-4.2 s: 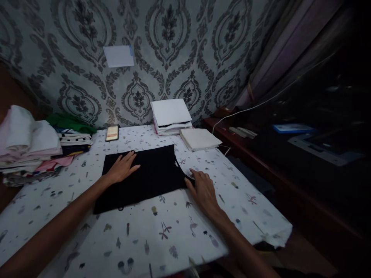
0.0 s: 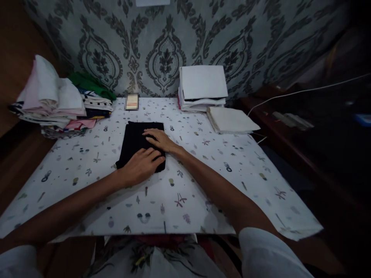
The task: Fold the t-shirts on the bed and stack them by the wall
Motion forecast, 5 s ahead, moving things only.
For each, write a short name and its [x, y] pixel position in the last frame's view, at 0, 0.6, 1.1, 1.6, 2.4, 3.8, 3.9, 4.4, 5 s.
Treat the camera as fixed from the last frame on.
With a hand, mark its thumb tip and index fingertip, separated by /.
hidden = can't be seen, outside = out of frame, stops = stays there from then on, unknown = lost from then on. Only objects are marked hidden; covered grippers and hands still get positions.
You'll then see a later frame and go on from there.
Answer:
black t-shirt: [141, 145] [142, 146] [142, 147] [141, 149] [193, 150] [239, 140] [234, 135] [220, 139] [209, 72]
left hand: [157, 163]/[163, 161] [165, 170]/[164, 163] [123, 164]/[120, 165] [130, 152]/[126, 150] [204, 149]/[204, 147] [218, 135]/[216, 126] [201, 116]/[202, 121] [201, 131]/[196, 123] [199, 64]/[193, 63]
right hand: [146, 138]/[142, 135] [145, 141]/[141, 135] [138, 153]/[135, 144] [136, 139]/[137, 130] [202, 137]/[201, 133] [255, 132]/[256, 127] [248, 134]/[252, 128] [240, 135]/[240, 131] [223, 78]/[226, 72]

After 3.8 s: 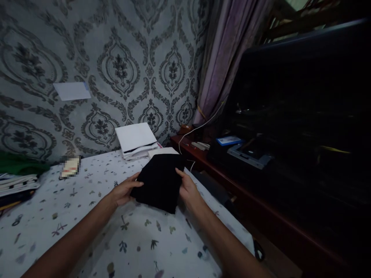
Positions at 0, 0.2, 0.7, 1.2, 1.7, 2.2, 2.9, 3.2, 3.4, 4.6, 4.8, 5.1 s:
black t-shirt: [160, 181] [154, 178] [147, 185] [134, 131] [137, 131] [137, 131] [135, 131] stops
left hand: [143, 182]/[145, 173] [126, 170]/[132, 172] [129, 183]/[127, 175] [125, 127]/[122, 127] [125, 132]/[122, 127] unknown
right hand: [172, 169]/[172, 164] [168, 172]/[169, 166] [165, 174]/[165, 170] [147, 132]/[148, 128] [149, 134]/[153, 132] [153, 132]/[156, 129] [137, 133]/[138, 127] [135, 132]/[137, 127] [135, 133]/[137, 127] [112, 201]/[112, 200] stops

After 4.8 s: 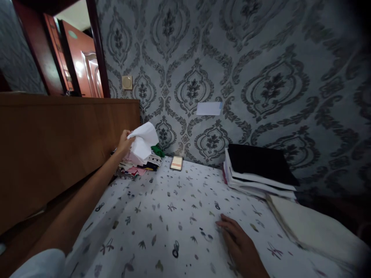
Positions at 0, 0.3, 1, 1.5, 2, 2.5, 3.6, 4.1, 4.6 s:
pink printed t-shirt: [134, 158] [132, 157] [172, 167] [194, 220] [194, 217] [220, 207] [193, 239] [192, 237] [177, 224]
white t-shirt: [143, 141] [140, 143] [178, 149] [138, 143] [134, 148] stops
left hand: [134, 137]/[132, 134] [131, 141]/[131, 138] [161, 155]/[158, 153] [131, 136]/[132, 131] [157, 189]/[159, 182] [163, 183]/[165, 181] [162, 229]/[162, 224] [175, 205]/[169, 203] [128, 163]/[126, 166]
right hand: [222, 228]/[216, 225] [222, 229]/[215, 226] [225, 222]/[222, 214] [220, 225]/[216, 216] [219, 234]/[211, 229] [288, 206]/[290, 207] outside outside [284, 230]/[288, 237]

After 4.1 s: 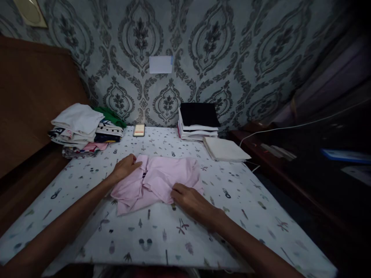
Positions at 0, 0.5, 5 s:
pink printed t-shirt: [158, 180] [143, 174] [167, 202]
left hand: [140, 163]/[136, 163] [71, 135]/[70, 139] unknown
right hand: [179, 195]/[174, 203] [206, 148]/[209, 153] [212, 223]/[201, 214]

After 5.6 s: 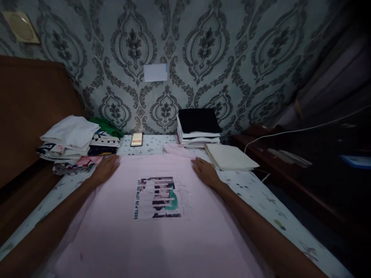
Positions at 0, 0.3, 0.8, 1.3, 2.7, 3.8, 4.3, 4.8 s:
pink printed t-shirt: [159, 205] [159, 204] [160, 199] [156, 195] [161, 199] [159, 209] [154, 207] [156, 210]
left hand: [118, 163]/[118, 157] [112, 159]/[113, 157] [112, 154]/[113, 155] [110, 148]/[112, 148] [124, 172]/[124, 164] [100, 215]/[112, 204] unknown
right hand: [195, 165]/[192, 161] [187, 152]/[188, 151] [191, 145]/[189, 144] [194, 138]/[192, 138] [184, 171]/[183, 163] [230, 203]/[222, 193] outside outside

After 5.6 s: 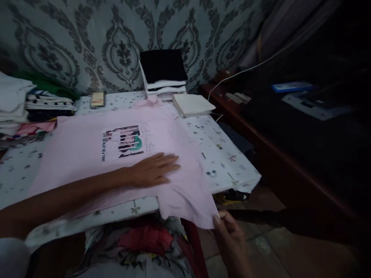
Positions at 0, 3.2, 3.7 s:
pink printed t-shirt: [123, 154] [117, 142] [117, 140]
right hand: [213, 213]/[214, 221] [185, 117]/[184, 121] [195, 143]/[192, 141]

